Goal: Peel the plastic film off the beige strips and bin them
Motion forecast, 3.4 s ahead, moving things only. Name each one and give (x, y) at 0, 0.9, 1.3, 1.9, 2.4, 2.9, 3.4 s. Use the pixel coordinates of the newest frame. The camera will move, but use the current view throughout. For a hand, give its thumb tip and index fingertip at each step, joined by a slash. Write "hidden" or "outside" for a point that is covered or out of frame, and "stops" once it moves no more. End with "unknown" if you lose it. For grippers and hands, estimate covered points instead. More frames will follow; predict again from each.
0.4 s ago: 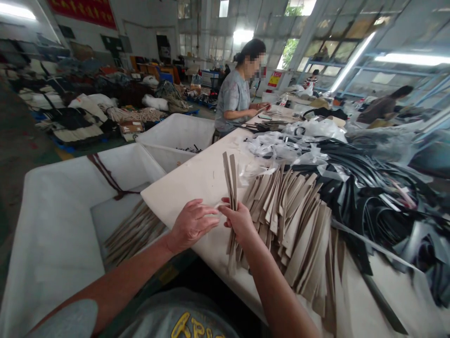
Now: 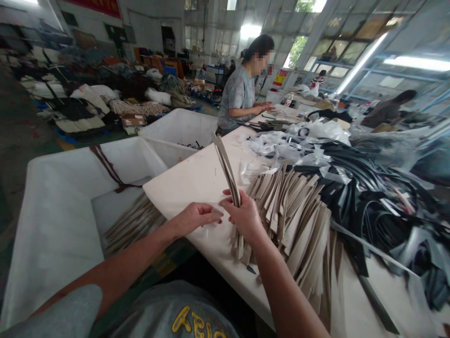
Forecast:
small bunch of beige strips: (233, 192) (278, 238) (276, 247) (254, 245) (249, 233) (257, 219) (248, 223)
clear plastic sleeve: (215, 220) (211, 187) (224, 190) (222, 189) (227, 194) (239, 191) (237, 212)
left hand: (220, 215)/(221, 217) (213, 178)/(212, 184) (226, 183)/(223, 188) (229, 189)/(226, 191) (234, 200)/(231, 201) (244, 214)/(245, 213) (239, 198)/(241, 197)
right hand: (224, 201)/(225, 193) (270, 245)/(260, 253) (267, 263)/(262, 263) (252, 259)/(251, 258) (249, 247)/(244, 255) (249, 236)/(244, 247) (246, 239)/(241, 250)

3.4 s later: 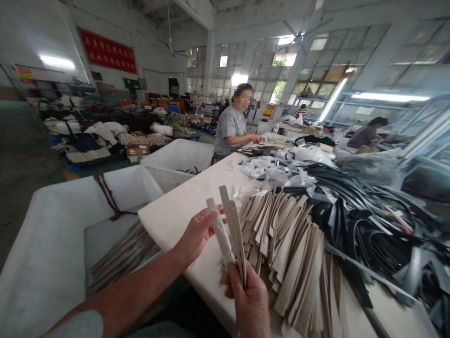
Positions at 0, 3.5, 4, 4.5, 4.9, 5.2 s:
small bunch of beige strips: (233, 246) hidden (301, 285) (231, 219) (231, 209) (227, 210)
clear plastic sleeve: hidden (214, 198) (209, 200) (206, 231) (214, 244) (211, 252)
left hand: (221, 220)/(225, 219) (219, 188)/(211, 195) (221, 196)/(223, 195) (204, 238)/(216, 240) (210, 243)/(214, 246) (210, 260)/(212, 259)

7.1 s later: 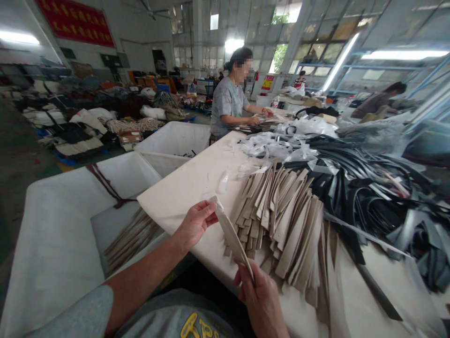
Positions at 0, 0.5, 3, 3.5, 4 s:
small bunch of beige strips: (238, 249) (235, 231) hidden hidden (301, 248)
clear plastic sleeve: (214, 204) (216, 182) hidden hidden hidden
clear plastic sleeve: (223, 182) (223, 182) (223, 182) (223, 182) (204, 177)
left hand: (217, 207)/(217, 208) (229, 230)/(231, 229) (123, 193)/(122, 190) (218, 195)/(220, 189) (209, 175)/(205, 177)
right hand: (240, 262)/(233, 276) (231, 243)/(222, 254) unknown

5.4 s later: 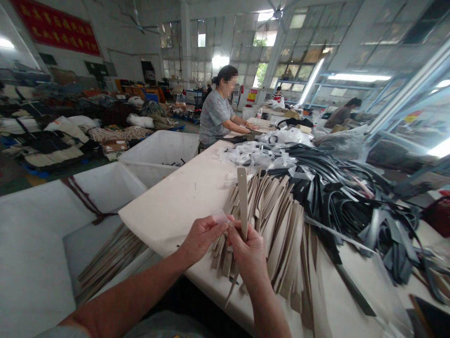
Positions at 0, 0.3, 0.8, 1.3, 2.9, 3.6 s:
small bunch of beige strips: (243, 216) (246, 239) (227, 274) (231, 254) (222, 235) (221, 233)
clear plastic sleeve: (220, 219) (201, 181) (201, 200) (203, 206) (220, 226) (219, 220)
left hand: (229, 225)/(236, 223) (212, 187)/(211, 189) (206, 197)/(208, 201) (203, 203)/(209, 206) (224, 221)/(229, 219) (217, 227)/(224, 216)
right hand: (228, 222)/(227, 227) (252, 242)/(233, 256) (249, 279)/(240, 276) (240, 276)/(239, 279) (226, 258)/(218, 271) (220, 254)/(215, 267)

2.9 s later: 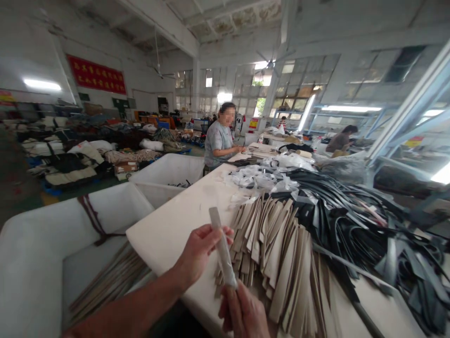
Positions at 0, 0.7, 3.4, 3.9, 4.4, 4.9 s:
larger bunch of beige strips: hidden hidden outside outside (409, 325) outside
right hand: (228, 284)/(220, 300) (223, 281)/(217, 296) (311, 303)/(327, 296) (326, 299)/(325, 306) (384, 286)/(374, 283) (397, 300)/(396, 295)

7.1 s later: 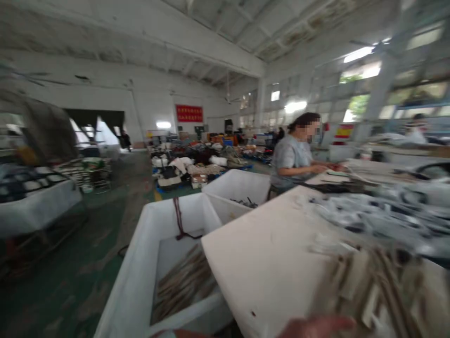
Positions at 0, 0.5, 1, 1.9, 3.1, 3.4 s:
larger bunch of beige strips: hidden hidden (359, 328) outside outside outside
clear plastic sleeve: hidden hidden outside (268, 277) (265, 269) (273, 279)

